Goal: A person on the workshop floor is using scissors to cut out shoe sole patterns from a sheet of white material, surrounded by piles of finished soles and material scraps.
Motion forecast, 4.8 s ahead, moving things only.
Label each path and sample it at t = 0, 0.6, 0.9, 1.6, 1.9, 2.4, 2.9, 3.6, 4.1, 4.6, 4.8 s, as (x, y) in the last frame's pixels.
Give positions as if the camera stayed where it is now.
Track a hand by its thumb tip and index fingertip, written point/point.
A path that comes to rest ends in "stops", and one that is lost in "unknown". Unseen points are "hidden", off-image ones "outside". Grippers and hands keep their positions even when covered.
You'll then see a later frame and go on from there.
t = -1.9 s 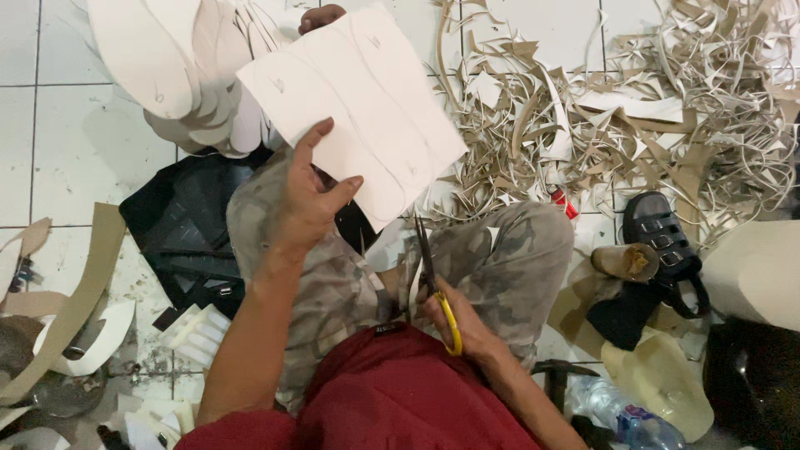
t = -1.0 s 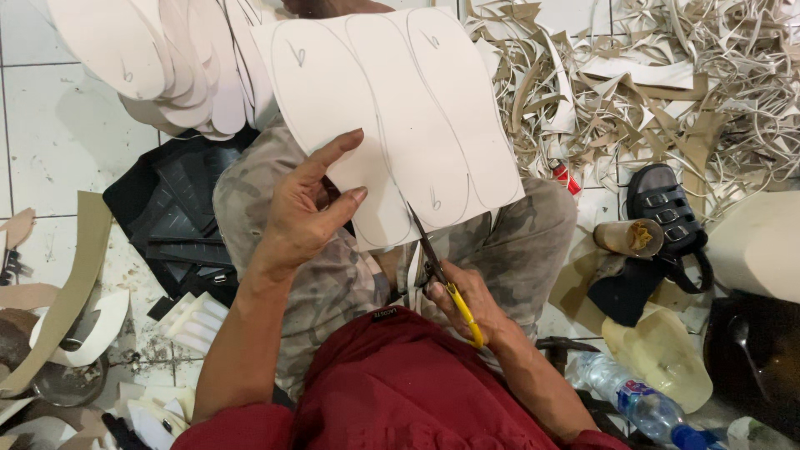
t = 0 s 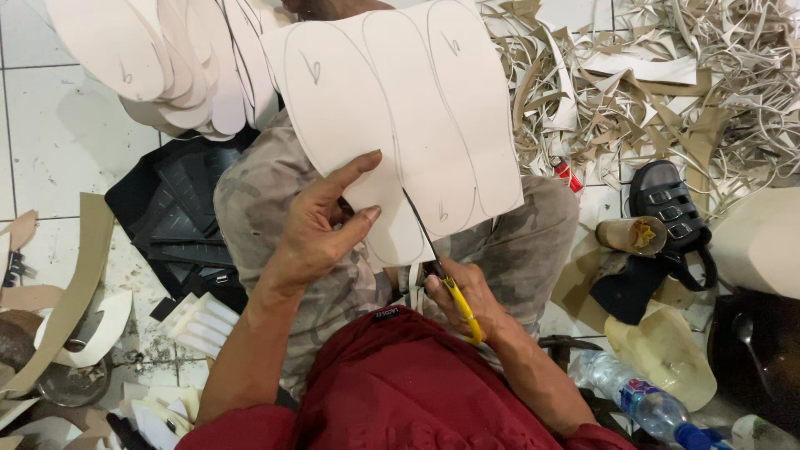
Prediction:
yellow-handled scissors: (439, 267) (443, 272) (457, 292) (468, 307) (469, 308) (473, 321) (473, 321) (445, 248) (450, 260) stops
white sheet with traced sole outlines: (425, 122) (429, 124) (421, 124) (457, 141) (441, 125) (450, 127) (439, 115) (464, 130) (466, 132) (477, 144) (475, 147)
white shoe sole cutout: hidden (362, 180) (366, 182) (377, 197) (387, 209) (393, 206) (398, 212) (405, 224) (407, 242) (405, 246) (402, 247)
left hand: (377, 218)/(374, 167) (383, 211)/(379, 152) (386, 217)/(376, 157) (371, 203)/(341, 133) (383, 212)/(369, 159) (389, 213)/(370, 157) (389, 218)/(370, 155) (393, 225)/(372, 164) (392, 229)/(374, 166) (388, 233)/(374, 172) (386, 233)/(373, 173)
right hand: (434, 283)/(438, 296) (428, 284)/(419, 279) (429, 290)/(435, 296) (445, 305)/(458, 305) (441, 311)/(428, 284) (448, 320)/(417, 273) (462, 329)/(429, 284) (467, 321)/(436, 285) (452, 311)/(444, 286) (452, 282)/(452, 290) (454, 282)/(457, 293)

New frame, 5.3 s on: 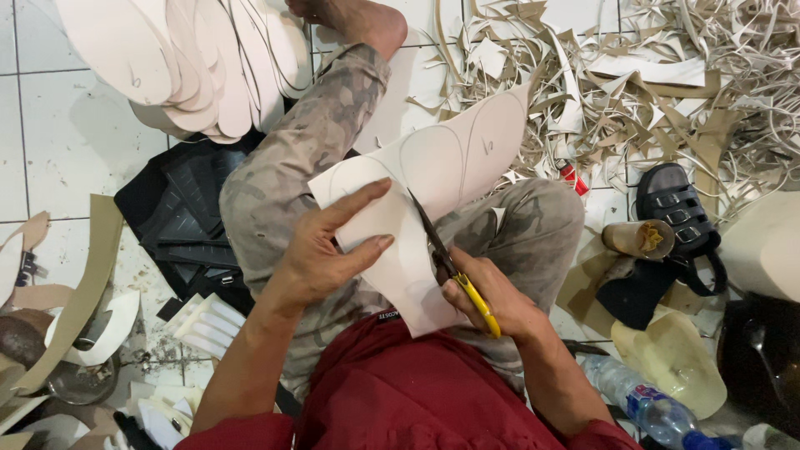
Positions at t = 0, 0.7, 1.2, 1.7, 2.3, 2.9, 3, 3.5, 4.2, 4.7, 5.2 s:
yellow-handled scissors: (446, 260) (437, 252) (419, 252) (425, 259) (432, 258) (441, 246) (441, 245) (445, 249) (455, 242) (530, 209) (451, 251)
white sheet with traced sole outlines: (458, 153) (460, 183) (427, 143) stops
white shoe sole cutout: (394, 247) (392, 260) (366, 275) (377, 246) (378, 251) (389, 258) (386, 259) (375, 262) (372, 284) (456, 208) (366, 168)
left hand: (388, 247)/(385, 189) (396, 257)/(408, 219) (369, 240)/(358, 200) (381, 234)/(370, 191) (384, 237)/(372, 191) (398, 249)/(401, 208) (397, 248)/(403, 207) (393, 252)/(404, 209) (392, 284)/(410, 269) (443, 286)/(438, 210) (420, 216)/(385, 175)
right hand: (448, 285)/(455, 289) (431, 265)/(425, 272) (419, 273)/(410, 281) (421, 284)/(407, 268) (433, 275)/(431, 289) (440, 261)/(428, 266) (441, 264)/(435, 271) (444, 262)/(443, 278) (453, 263)/(448, 280) (489, 227)/(487, 216) (448, 274)/(423, 265)

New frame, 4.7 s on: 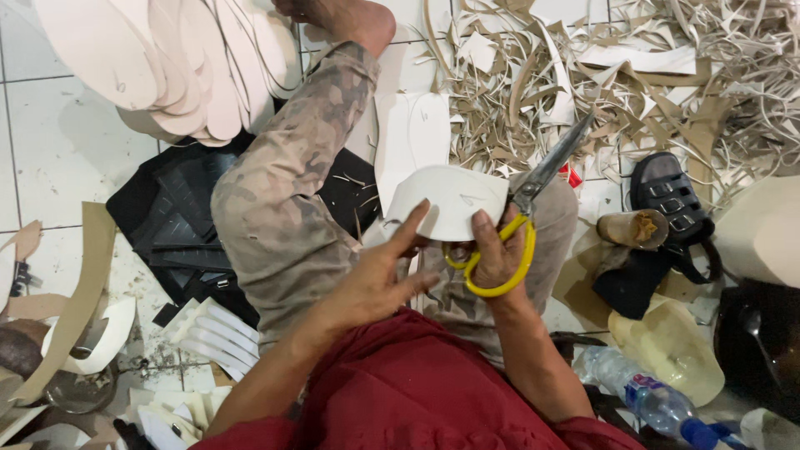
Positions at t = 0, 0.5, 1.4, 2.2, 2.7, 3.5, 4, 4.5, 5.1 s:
yellow-handled scissors: (521, 202) (444, 248) (442, 253) (446, 254) (438, 260) (444, 257) (446, 250) (446, 254) (440, 258)
white shoe sole cutout: (448, 204) (354, 166) (356, 175) (342, 148) (324, 133) (342, 139) (357, 148) (354, 149) (363, 178)
left hand: (436, 282)/(429, 207) (411, 213)/(374, 173) (419, 215)/(377, 177) (403, 214)/(373, 160) (384, 202)/(355, 150) (397, 222)/(381, 173) (406, 234)/(399, 182) (400, 240)/(396, 192) (395, 217)/(377, 156)
right hand: (481, 222)/(479, 211) (441, 270)/(417, 262) (436, 281)/(416, 281) (449, 270)/(443, 289) (437, 282)/(433, 295) (447, 271)/(441, 290) (440, 267)/(434, 269) (448, 270)/(442, 284) (428, 280)/(433, 277)

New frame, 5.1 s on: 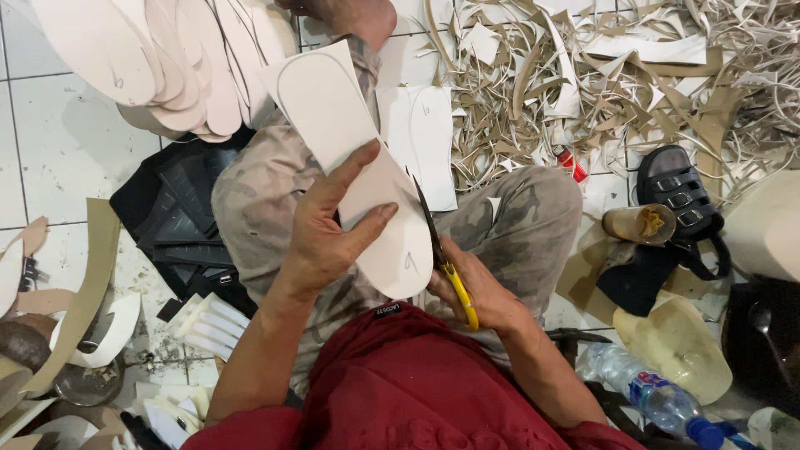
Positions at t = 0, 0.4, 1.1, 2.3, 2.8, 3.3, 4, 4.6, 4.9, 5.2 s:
yellow-handled scissors: (440, 254) (438, 254) (435, 255) (450, 267) (454, 256) (448, 257) (444, 237) (450, 233) stops
white shoe sole cutout: (359, 172) (357, 173) (352, 182) (396, 221) (407, 226) (408, 238) (406, 240) (395, 253) (387, 248) (374, 249)
left hand: (392, 213)/(373, 150) (391, 215)/(374, 154) (370, 193)/(345, 127) (401, 215)/(385, 159) (412, 223)/(400, 168) (405, 214)/(389, 163) (413, 229)/(407, 176) (407, 236)/(414, 193) (400, 236)/(411, 193) (390, 238)/(408, 198)
right hand: (427, 276)/(433, 273) (427, 276)/(430, 273) (429, 282)/(438, 287) (430, 281)/(418, 241) (427, 278)/(422, 270) (430, 285)/(425, 262) (441, 259)/(433, 254) (449, 250)/(442, 263) (450, 251)/(448, 263) (454, 257)/(456, 268)

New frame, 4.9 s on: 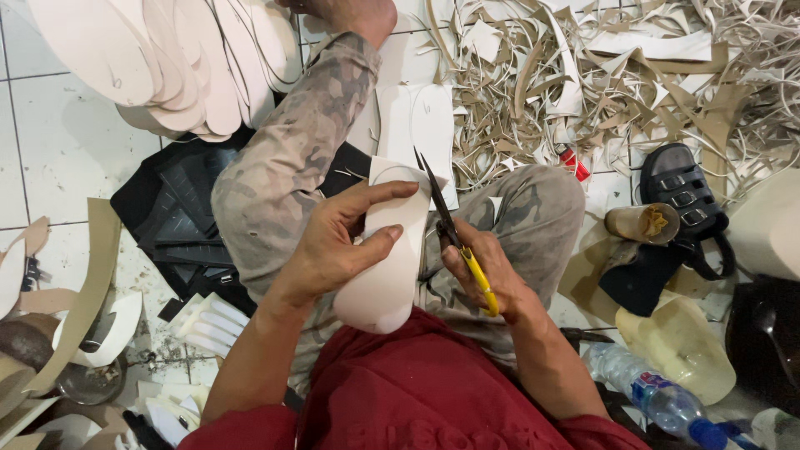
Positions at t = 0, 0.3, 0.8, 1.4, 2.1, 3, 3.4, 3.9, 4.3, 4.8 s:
yellow-handled scissors: (452, 234) (454, 236) (458, 245) (469, 225) (446, 233) (438, 239) (441, 240) (447, 244) (446, 237) (450, 235)
white shoe sole cutout: (388, 250) (375, 251) (358, 256) (380, 289) (288, 240) (320, 229) (319, 223) (309, 213) (305, 208) (304, 198)
left hand: (401, 237)/(412, 194) (391, 240)/(409, 200) (378, 248)/(406, 211) (416, 269)/(430, 193) (404, 204)/(375, 161) (423, 206)/(380, 166) (412, 205)/(375, 160) (410, 204)/(379, 154) (413, 212)/(394, 156) (413, 216)/(400, 144)
right hand: (452, 252)/(450, 264) (456, 258)/(457, 269) (460, 265)/(470, 274) (433, 233)/(442, 248) (448, 267)/(420, 267) (443, 256)/(425, 272) (446, 252)/(435, 273) (449, 259)/(442, 275) (443, 260)/(440, 264) (451, 251)/(442, 263)

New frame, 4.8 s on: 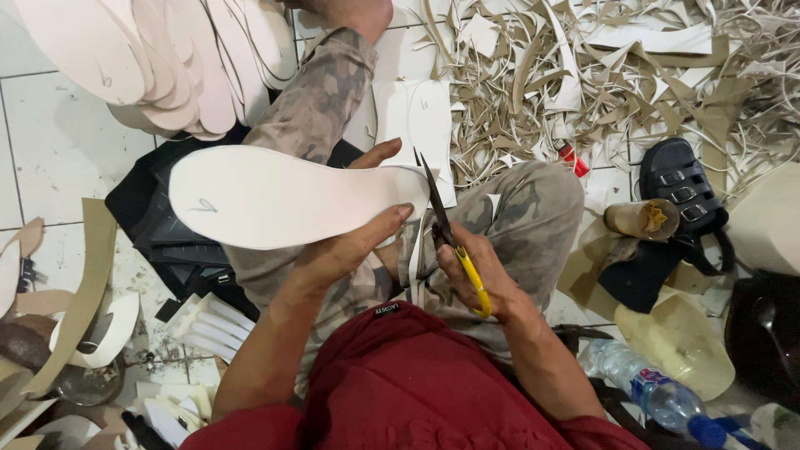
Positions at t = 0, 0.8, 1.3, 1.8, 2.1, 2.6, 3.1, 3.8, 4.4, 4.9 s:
yellow-handled scissors: (448, 234) (432, 231) (438, 226) (440, 230) (443, 235) (444, 240) (443, 242) (442, 217) (436, 216) (414, 238)
white shoe sole cutout: (298, 199) (344, 154) (343, 144) (344, 141) (344, 137) (344, 140) (343, 142) (329, 128) (221, 93) (286, 131)
left hand: (408, 216)/(395, 142) (405, 201)/(376, 180) (409, 205)/(380, 165) (408, 204)/(380, 157) (407, 207)/(380, 156) (397, 211)/(376, 159) (393, 213)/(373, 158) (364, 203)/(305, 125) (259, 158)/(213, 96) (325, 178)/(297, 136)
right hand: (449, 250)/(439, 262) (432, 249)/(422, 266) (438, 246)/(425, 251) (437, 244)/(426, 258) (442, 249)/(430, 260) (442, 259)/(441, 270) (440, 261)/(444, 273) (441, 232)/(438, 261) (430, 228)/(438, 250) (411, 259)/(405, 272)

